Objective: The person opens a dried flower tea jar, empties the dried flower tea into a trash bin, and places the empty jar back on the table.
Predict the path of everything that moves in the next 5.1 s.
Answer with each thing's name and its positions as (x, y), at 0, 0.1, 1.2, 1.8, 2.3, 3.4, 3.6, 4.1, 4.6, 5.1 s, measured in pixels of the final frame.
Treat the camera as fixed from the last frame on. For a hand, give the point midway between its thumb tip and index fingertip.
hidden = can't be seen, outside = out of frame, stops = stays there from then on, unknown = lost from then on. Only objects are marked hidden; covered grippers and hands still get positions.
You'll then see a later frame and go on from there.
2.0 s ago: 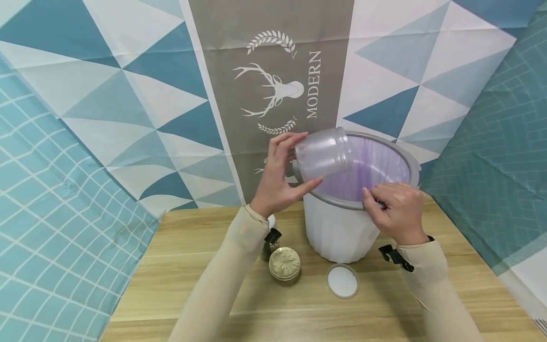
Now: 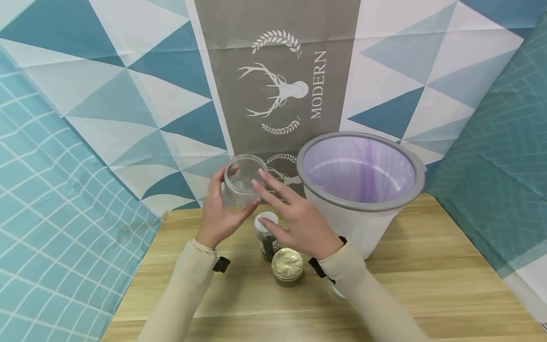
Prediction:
short wide clear plastic jar: (244, 181) (236, 186) (218, 216) (221, 225) (225, 233) stops
left hand: (240, 183) (232, 186) (213, 217) (216, 228) (220, 237) (221, 235) (233, 233) (258, 228) (264, 232) (264, 229)
right hand: (251, 204) (242, 207) (222, 236) (223, 245) (225, 252) (225, 252) (230, 235) (254, 214) (255, 222) (256, 219)

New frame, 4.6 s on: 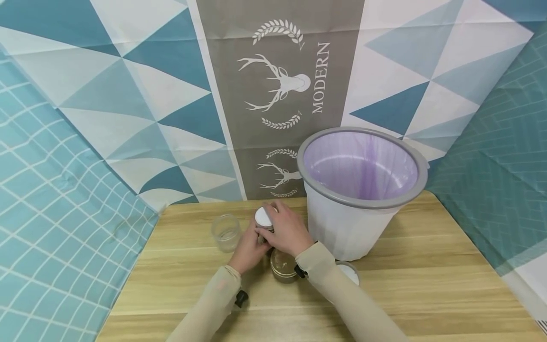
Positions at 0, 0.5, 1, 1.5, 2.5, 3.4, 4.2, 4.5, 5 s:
small white jar lid: (265, 217) (266, 213) (273, 211) (294, 220) (297, 222) (299, 225) stops
left hand: (263, 228) (263, 225) (267, 222) (268, 229) (265, 233) (268, 234) (271, 243) stops
right hand: (254, 217) (255, 215) (261, 211) (278, 217) (282, 220) (285, 222) stops

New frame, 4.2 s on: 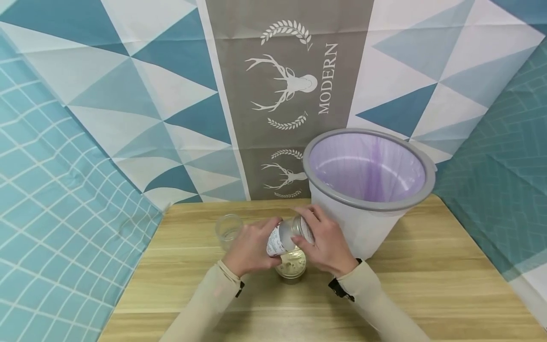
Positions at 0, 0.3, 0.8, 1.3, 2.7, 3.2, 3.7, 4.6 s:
small white jar lid: (303, 229) (303, 227) (305, 228) (306, 230) (308, 237) (315, 235) (326, 237) (329, 245)
right hand: (288, 224) (290, 225) (291, 225) (289, 223) (293, 240) (304, 238) (317, 240) (316, 246)

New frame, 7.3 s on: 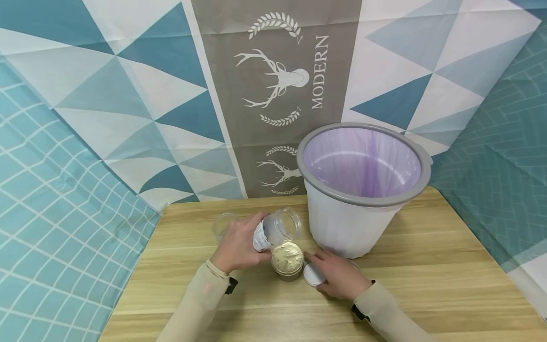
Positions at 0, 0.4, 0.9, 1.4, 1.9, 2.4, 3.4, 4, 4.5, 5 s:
tall clear labeled flower tea jar: (268, 233) (265, 227) (263, 196) (266, 157) (270, 124) (283, 103) (306, 127) (310, 128) stops
left hand: (266, 238) (262, 231) (259, 200) (260, 161) (262, 128) (275, 106) (302, 118) (305, 111) (311, 109) (312, 107)
right hand: (308, 272) (305, 269) (321, 248) (358, 189) (364, 201) (369, 202) stops

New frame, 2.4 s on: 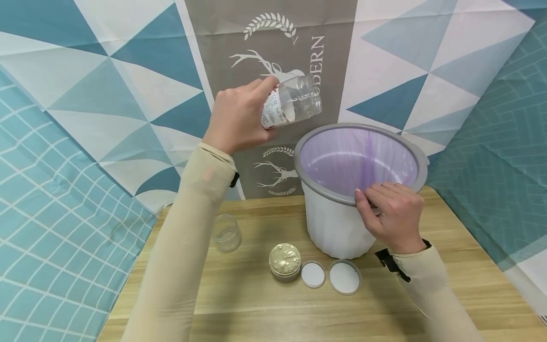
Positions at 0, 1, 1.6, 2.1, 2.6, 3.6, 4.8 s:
tall clear labeled flower tea jar: (279, 105) (302, 128) (306, 129) (309, 129) stops
dark dried flower tea: hidden hidden (321, 143) (328, 143) (328, 141) (330, 146) (329, 155)
left hand: (271, 107) (298, 119) (301, 112) (307, 109) (308, 108) (318, 114) (318, 112)

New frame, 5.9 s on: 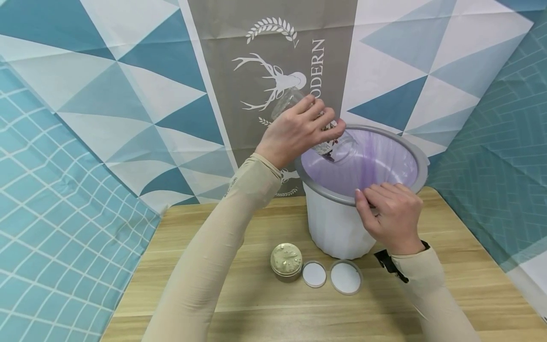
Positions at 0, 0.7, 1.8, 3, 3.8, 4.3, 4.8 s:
tall clear labeled flower tea jar: (315, 126) (320, 125) (331, 114) (345, 124) (342, 128) (317, 134) (288, 156)
left hand: (322, 115) (324, 117) (341, 109) (357, 121) (353, 120) (322, 123) (284, 147)

